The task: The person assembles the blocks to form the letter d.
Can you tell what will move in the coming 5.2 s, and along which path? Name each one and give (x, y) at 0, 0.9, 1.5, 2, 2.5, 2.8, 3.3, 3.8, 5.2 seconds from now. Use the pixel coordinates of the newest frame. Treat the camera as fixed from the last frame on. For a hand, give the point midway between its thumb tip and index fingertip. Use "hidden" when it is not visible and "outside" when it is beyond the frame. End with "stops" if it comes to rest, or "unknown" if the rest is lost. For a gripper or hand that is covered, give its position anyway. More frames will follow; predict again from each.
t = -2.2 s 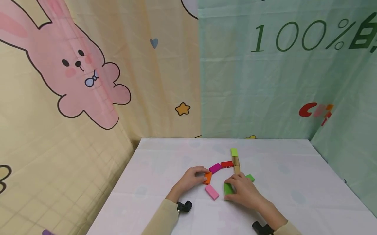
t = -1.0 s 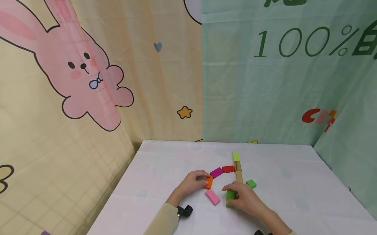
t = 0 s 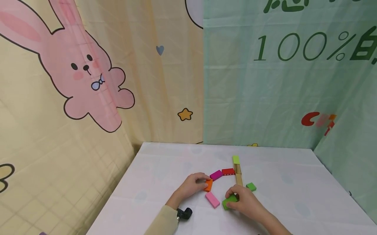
right hand: (224, 203) (222, 210) (219, 211) (220, 211) (220, 211) (220, 211) (220, 207) (230, 199) (248, 212)

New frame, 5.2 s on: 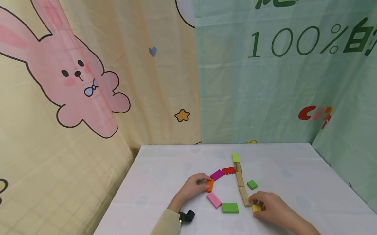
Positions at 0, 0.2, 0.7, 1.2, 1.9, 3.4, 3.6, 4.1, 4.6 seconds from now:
yellow square block: (257, 208) (257, 208) (256, 208) (256, 208) (249, 206) (242, 210) (242, 210) stops
right hand: (250, 211) (249, 211) (248, 211) (247, 212) (242, 209) (232, 213) (232, 215) (232, 216) (231, 208)

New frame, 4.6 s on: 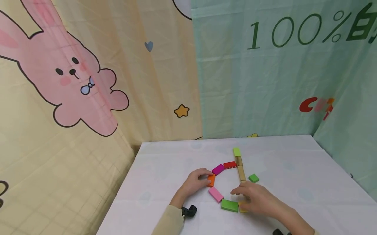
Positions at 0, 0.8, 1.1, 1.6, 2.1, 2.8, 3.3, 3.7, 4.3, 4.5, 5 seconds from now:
small green square block: (253, 178) (253, 178) (253, 178) (254, 178) (254, 178) (255, 182) (255, 182) (256, 182) (256, 181) (256, 183) (252, 188)
right hand: (233, 203) (241, 184) (249, 178) (253, 177) (252, 180) (254, 183) (255, 185) (255, 184) (256, 184) (256, 186) (252, 191)

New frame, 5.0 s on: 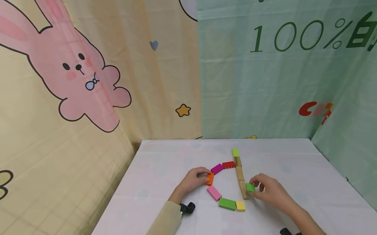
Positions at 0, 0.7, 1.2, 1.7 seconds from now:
small green square block: (250, 187) (249, 199) (249, 203) (249, 203)
right hand: (250, 191) (249, 202) (249, 207) (248, 206)

